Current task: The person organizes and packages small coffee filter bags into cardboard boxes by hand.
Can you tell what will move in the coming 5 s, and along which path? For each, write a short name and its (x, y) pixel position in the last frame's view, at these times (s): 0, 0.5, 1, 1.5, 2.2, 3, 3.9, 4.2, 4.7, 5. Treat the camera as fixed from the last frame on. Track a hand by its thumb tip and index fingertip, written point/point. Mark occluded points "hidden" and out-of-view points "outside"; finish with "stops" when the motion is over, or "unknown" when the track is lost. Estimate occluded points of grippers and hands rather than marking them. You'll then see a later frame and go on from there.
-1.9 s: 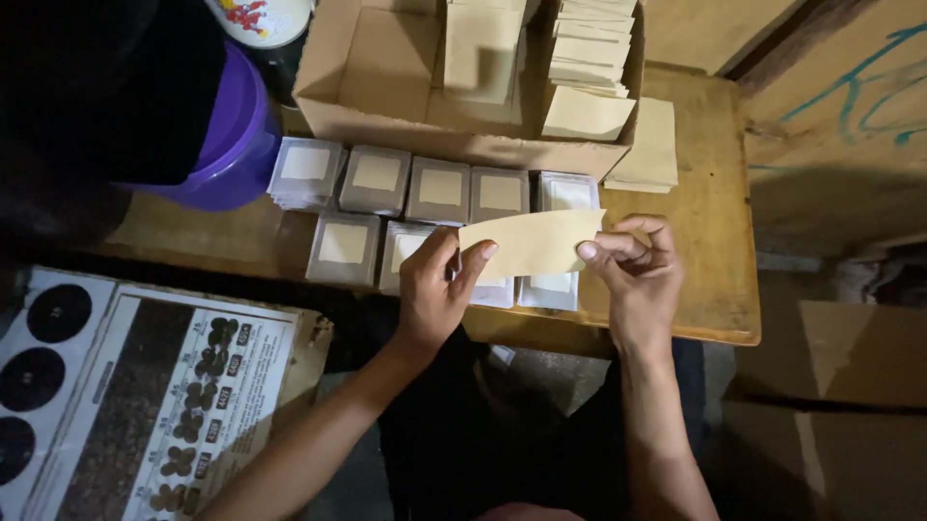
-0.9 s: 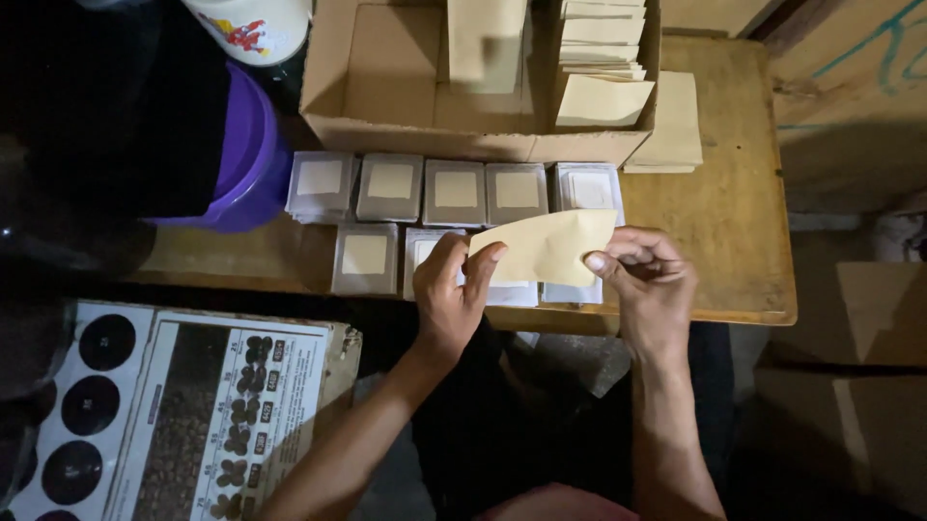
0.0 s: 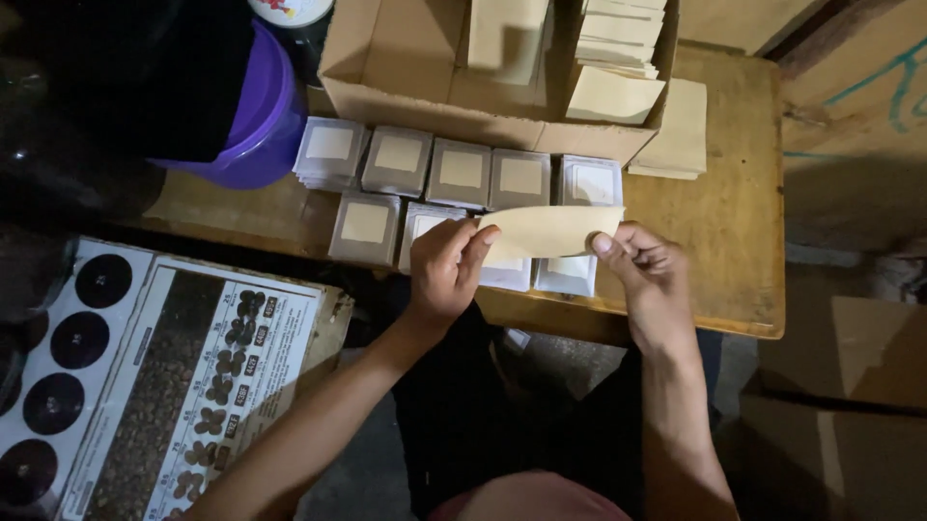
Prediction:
tan paper pouch: (549, 232) (570, 228) (555, 253) (580, 234) (510, 218) (498, 195) (498, 176) (499, 178) (528, 200) (530, 205)
white coffee filter bag: (566, 266) (566, 266) (566, 266) (566, 266) (566, 266) (566, 266) (577, 268) (593, 273) (623, 246) (612, 248)
left hand: (499, 226)/(481, 247) (519, 245)/(509, 235) (490, 227)/(496, 234) (514, 245)/(512, 227) (511, 247)/(441, 161) (512, 204)/(436, 142) (498, 171)/(438, 124) (482, 165)/(449, 149) (509, 183)/(480, 165) (517, 192)/(477, 164)
right hand: (596, 238)/(591, 247) (626, 231)/(602, 211) (607, 247)/(587, 235) (635, 233)/(611, 220) (526, 293)/(527, 230) (595, 262)/(590, 255) (565, 291)/(607, 273) (589, 289)/(602, 287) (608, 251)/(633, 244) (596, 248)/(611, 238)

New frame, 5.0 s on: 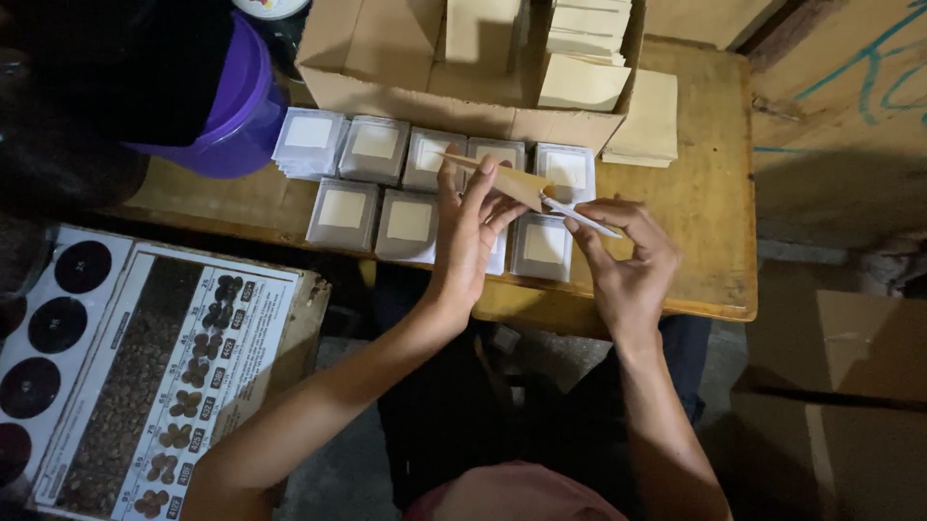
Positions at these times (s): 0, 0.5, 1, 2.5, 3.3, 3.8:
tan paper pouch: (504, 181) (516, 192) (525, 203) (569, 221) (567, 230) (533, 203)
left hand: (487, 163)/(454, 145) (514, 173)/(455, 150) (526, 184)/(468, 163) (556, 216)/(547, 201) (535, 206)/(539, 202) (494, 181)/(503, 180)
right hand: (567, 220)/(581, 210) (559, 222)/(571, 204) (571, 228)/(561, 220) (564, 227)/(579, 217) (613, 200)/(604, 200) (561, 250)/(565, 266)

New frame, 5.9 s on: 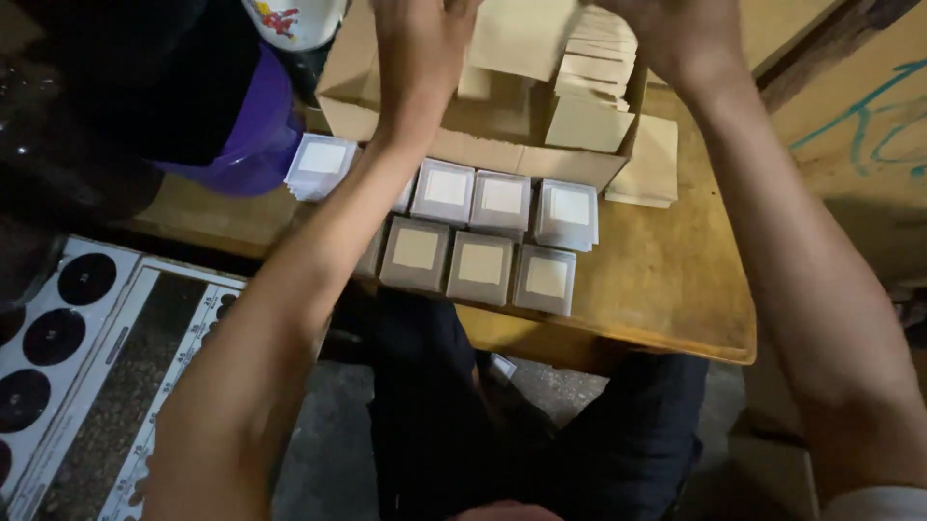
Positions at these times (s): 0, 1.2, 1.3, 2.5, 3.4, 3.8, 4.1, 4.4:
tan paper pouch: (519, 29) (507, 66) (509, 67) (504, 73) (503, 68) (504, 55) stops
left hand: outside (459, 48)/(466, 24) (457, 52)/(466, 28) (460, 90)/(462, 81) (452, 89)/(456, 83) stops
right hand: outside (550, 38)/(539, 21) (566, 39)/(550, 14) (547, 35)/(540, 30) (517, 117)/(498, 112) (515, 108)/(511, 109) (512, 109)/(511, 115) (511, 90)/(493, 92)

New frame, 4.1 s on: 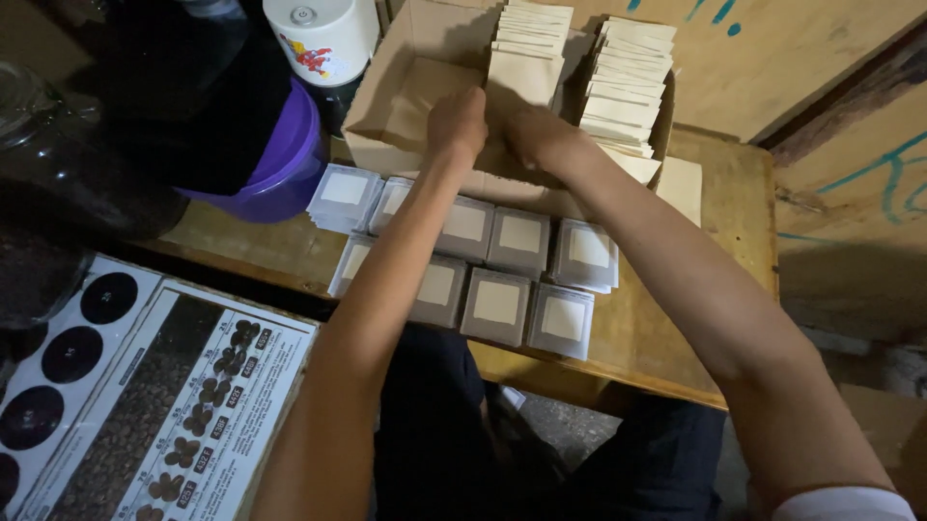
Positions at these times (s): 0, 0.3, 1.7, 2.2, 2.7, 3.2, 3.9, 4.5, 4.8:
tan paper pouch: (519, 91) (519, 90) (513, 109) stops
tan paper pouch: (679, 187) (679, 187) (683, 206) (740, 174) (615, 259) (538, 299) (528, 300) (533, 302) (537, 306)
left hand: (466, 122)/(472, 120) (468, 121)/(472, 116) (526, 116)/(528, 89) (489, 279)/(487, 269) (506, 322)/(494, 282) (486, 310)/(482, 306) (473, 293)/(476, 300) (476, 288)/(477, 297) (485, 295)/(479, 303)
right hand: (527, 146)/(526, 152) (527, 131)/(509, 132) (697, 207)/(722, 195) (746, 187)/(755, 194) (601, 284)/(647, 261) (599, 294)/(611, 283) (580, 302)/(621, 285) (575, 313)/(603, 291) (577, 315)/(579, 312)

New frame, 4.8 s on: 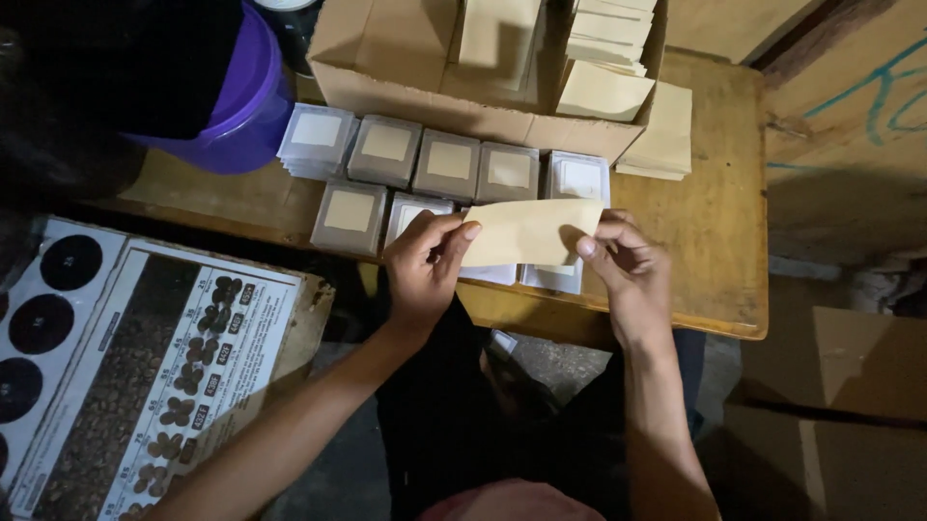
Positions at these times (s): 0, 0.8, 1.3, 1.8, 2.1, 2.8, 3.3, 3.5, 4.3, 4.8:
tan paper pouch: (532, 232) (533, 252) (565, 231) (551, 258) (561, 252) (534, 232) (482, 209) (477, 205) (487, 218) (493, 224)
white coffee filter bag: (552, 271) (552, 271) (552, 271) (552, 271) (552, 271) (552, 271) (552, 271) (548, 260) (584, 260) (575, 263)
left hand: (478, 222)/(472, 231) (478, 235)/(471, 243) (495, 246)/(491, 214) (489, 244)/(483, 234) (480, 232)/(478, 225) (569, 276)/(479, 177) (512, 215)/(419, 155) (506, 212)/(417, 164) (496, 205)/(428, 176) (508, 214)/(442, 188)
right hand: (572, 240)/(574, 238) (589, 257)/(572, 240) (626, 246)/(605, 227) (611, 264)/(595, 258) (609, 270)/(590, 261) (545, 320)/(549, 265) (546, 286)/(588, 268) (529, 293)/(587, 264) (572, 283)/(596, 271) (568, 276)/(583, 271)

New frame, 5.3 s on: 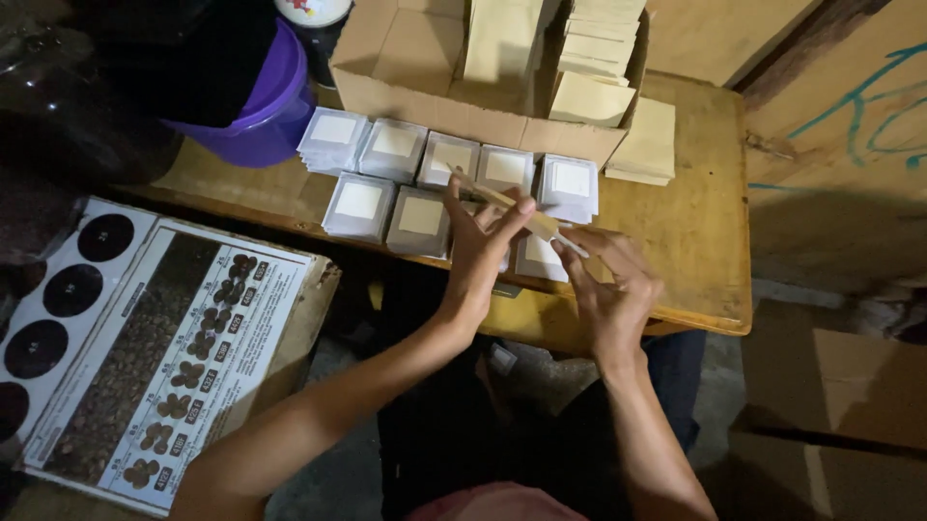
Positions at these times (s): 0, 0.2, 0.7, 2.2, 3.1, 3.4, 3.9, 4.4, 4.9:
tan paper pouch: (508, 205) (511, 208) (516, 209) (570, 242) (598, 189) (598, 204) (570, 9) (505, 32) (505, 45)
left hand: (532, 195)/(451, 177) (528, 195)/(455, 184) (522, 196)/(448, 186) (562, 213)/(563, 208) (571, 231)/(555, 195) (565, 211)/(560, 194) (527, 1)/outside (461, 10)/(468, 11) (472, 68)/(468, 58)
right hand: (557, 243)/(565, 232) (556, 240)/(572, 228) (549, 254)/(548, 236) (607, 211)/(599, 211) (611, 228)/(618, 199) (628, 201)/(615, 210) (620, 7)/outside (551, 8)/(559, 9) (550, 17)/(557, 26)

